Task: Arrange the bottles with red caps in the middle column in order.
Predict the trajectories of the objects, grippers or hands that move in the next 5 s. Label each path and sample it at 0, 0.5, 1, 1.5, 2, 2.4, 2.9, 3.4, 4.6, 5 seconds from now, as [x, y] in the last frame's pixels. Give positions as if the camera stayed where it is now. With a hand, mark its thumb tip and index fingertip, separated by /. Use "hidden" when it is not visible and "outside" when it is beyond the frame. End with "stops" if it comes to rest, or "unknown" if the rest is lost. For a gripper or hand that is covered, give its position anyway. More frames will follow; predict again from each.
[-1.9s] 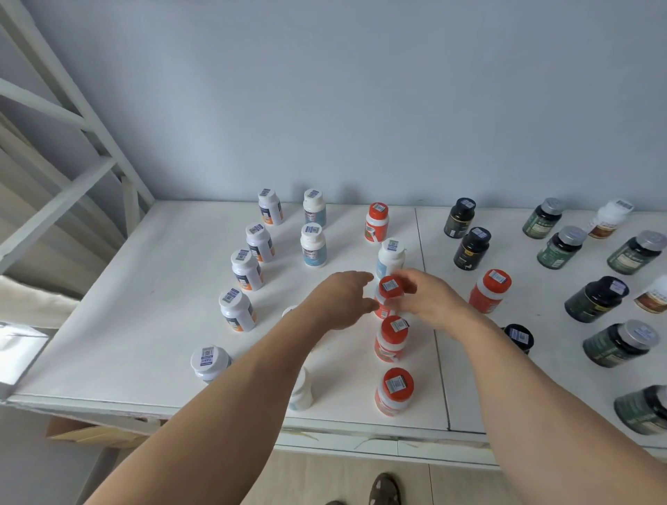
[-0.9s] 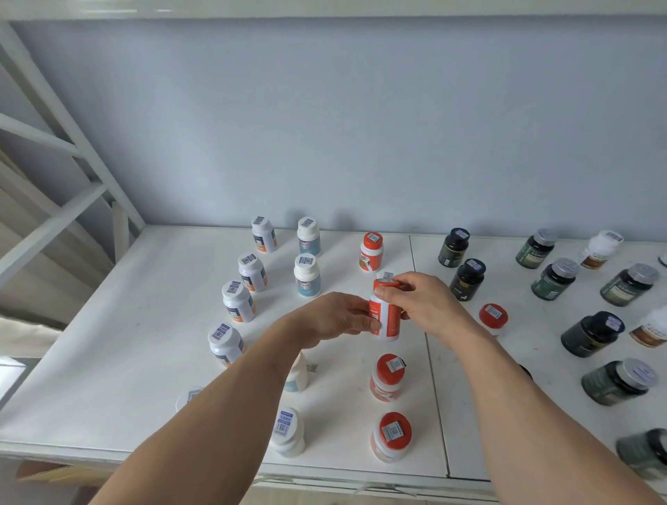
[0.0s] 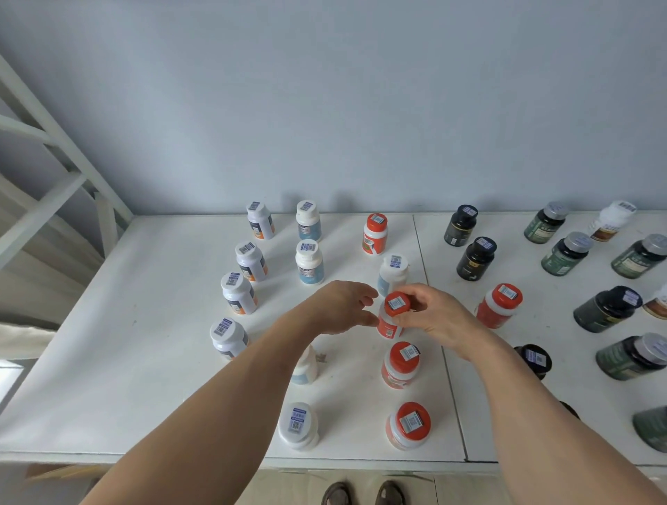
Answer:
white bottle with blue label: [393, 273] [393, 274] [394, 257] [391, 253] [379, 257] [341, 271] [304, 300] stops
red-capped bottle: [375, 233] [375, 233] [375, 233] [375, 233] [375, 233] [375, 233] [375, 233] [375, 233] [379, 231] [383, 212]
left hand: [378, 319]/[376, 293] [376, 288]/[370, 267] [388, 267]/[388, 257] [383, 259]/[384, 261] [363, 268]/[358, 261] [314, 276]/[314, 266] [278, 295]/[283, 281] [281, 294]/[287, 279] [369, 237]/[357, 215] [380, 226]/[384, 219]
right hand: [385, 316]/[391, 288] [383, 275]/[394, 256] [391, 238]/[393, 231] [387, 229]/[388, 235] [378, 240]/[377, 229] [338, 265]/[339, 243] [298, 301]/[301, 280] [293, 298]/[303, 279] [372, 220]/[377, 214] [376, 190]/[380, 197]

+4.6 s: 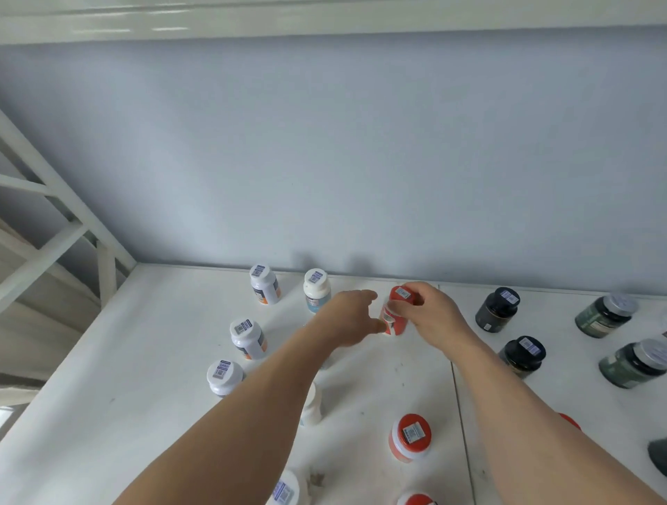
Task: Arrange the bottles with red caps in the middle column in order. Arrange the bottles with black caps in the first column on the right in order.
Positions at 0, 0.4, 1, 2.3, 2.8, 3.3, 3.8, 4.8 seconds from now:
red-capped bottle: [397, 310] [404, 293] [407, 289] [393, 298] stops
left hand: [386, 323]/[373, 290] [399, 315]/[404, 303] [404, 313]/[404, 303] [412, 347]/[403, 331] outside/[484, 488] outside outside outside
right hand: [390, 301]/[396, 292] [396, 272]/[401, 276] [398, 272]/[404, 273] [436, 360]/[435, 348] outside/[542, 478] outside outside outside

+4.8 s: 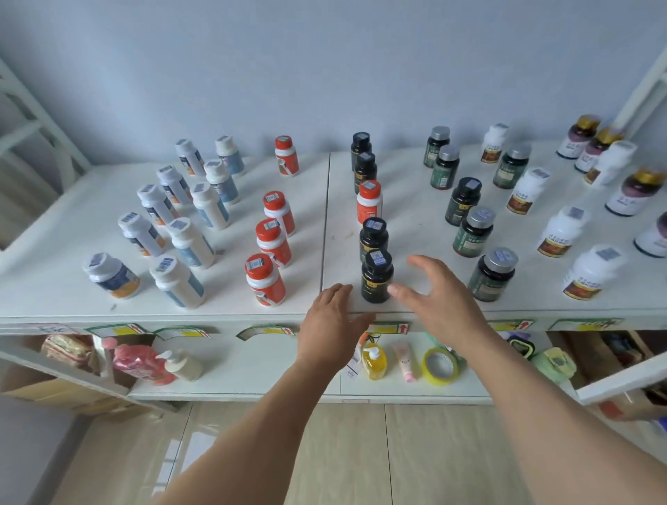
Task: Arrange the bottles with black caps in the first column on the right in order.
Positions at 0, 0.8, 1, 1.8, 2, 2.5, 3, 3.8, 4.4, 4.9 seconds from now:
black bottle with black cap: [373, 237] [373, 237] [373, 237] [373, 237] [373, 237] [373, 239] [379, 224] [374, 230] [375, 241] [375, 241]
left hand: [370, 308]/[347, 279] [369, 295]/[370, 282] [369, 283]/[369, 276] [359, 289]/[347, 260] [355, 274]/[341, 252] [363, 244]/[350, 231] [377, 234]/[377, 232] [368, 232]/[361, 218] [354, 204]/[344, 196] [367, 206]/[363, 198]
right hand: [391, 286]/[406, 256] [358, 239]/[370, 241] [355, 229]/[369, 235] [369, 274]/[373, 252] [368, 256]/[380, 241] [366, 234]/[371, 216] [366, 192]/[375, 205] [367, 215]/[368, 209] [369, 186]/[382, 170] [358, 179]/[365, 176]

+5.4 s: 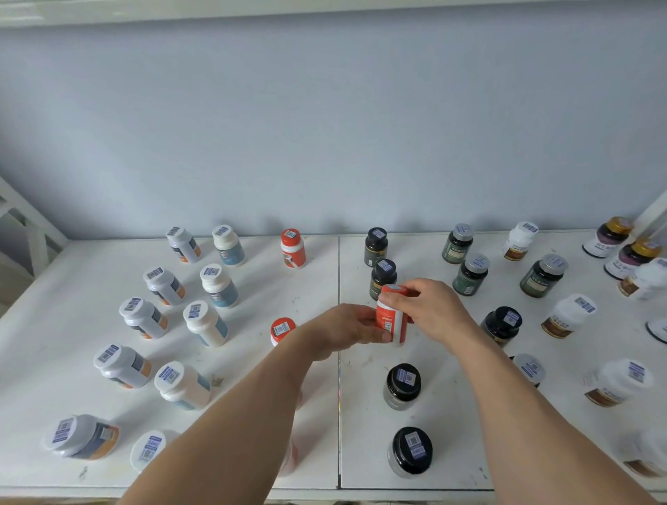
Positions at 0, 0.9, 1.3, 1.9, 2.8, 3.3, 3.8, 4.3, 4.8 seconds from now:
red-capped bottle: [392, 313] [390, 334] [390, 335] [390, 335] [390, 335] [390, 335] [390, 335] [391, 333] [361, 307]
left hand: [394, 336]/[392, 321] [371, 319]/[369, 294] [369, 293]/[360, 264] [386, 295]/[386, 282] [386, 296]/[384, 285] [382, 302]/[378, 290] [370, 298]/[363, 279] [358, 296]/[351, 281] [335, 297]/[340, 288]
right hand: [381, 293]/[388, 294] [381, 332]/[388, 305] [376, 279]/[385, 253] [379, 255]/[382, 255] [378, 257]/[380, 255] [378, 265]/[379, 260] [378, 290]/[378, 269] [382, 340]/[387, 316] [353, 310]/[354, 297]

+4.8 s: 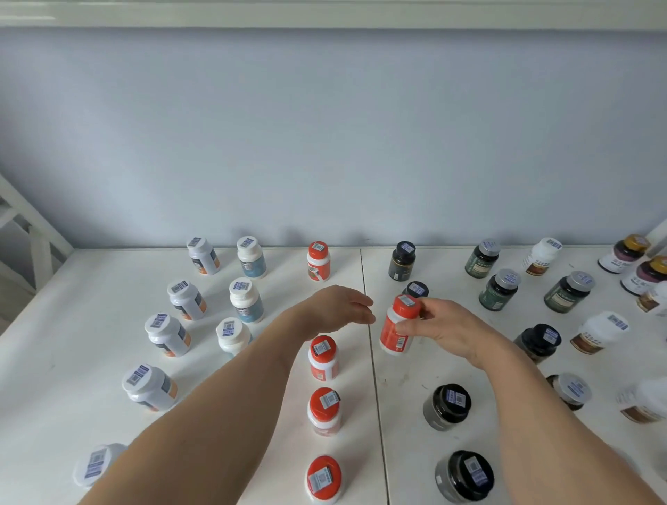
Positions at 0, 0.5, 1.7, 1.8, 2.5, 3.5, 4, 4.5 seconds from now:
red-capped bottle: [400, 324] [368, 304] [316, 302] stops
left hand: [373, 314]/[373, 303] [348, 303]/[350, 293] [330, 287]/[327, 276] [351, 291]/[348, 275] [411, 317]/[398, 296] [401, 306]/[391, 285] [396, 279]/[384, 264] [401, 271]/[383, 256]
right hand: [396, 328]/[394, 315] [362, 299]/[362, 289] [345, 288]/[355, 267] [370, 277]/[380, 257] [408, 286]/[413, 281] [406, 298]/[406, 282] [412, 255]/[421, 238] [401, 247]/[405, 242]

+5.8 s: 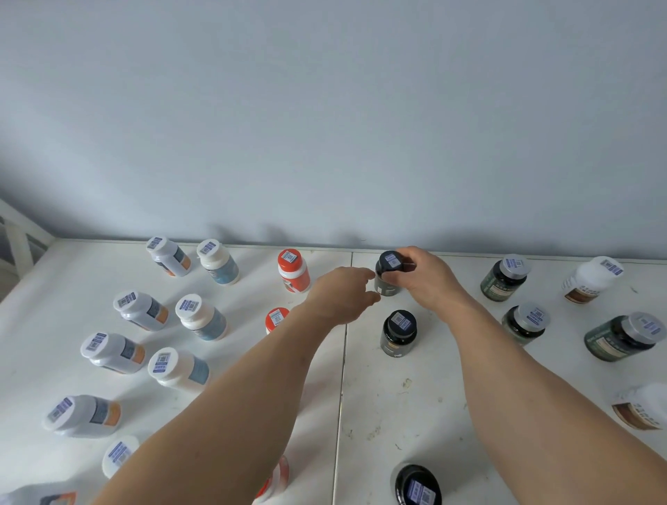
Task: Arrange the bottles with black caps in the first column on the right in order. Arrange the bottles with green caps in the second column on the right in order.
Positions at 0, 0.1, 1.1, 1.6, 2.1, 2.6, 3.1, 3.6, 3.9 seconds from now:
left hand: [376, 291]/[370, 270] [374, 290]/[368, 269] [460, 482]/[448, 436] outside outside outside outside outside outside
right hand: [382, 276]/[387, 257] [381, 279]/[390, 252] [517, 480]/[506, 434] outside outside outside outside outside outside

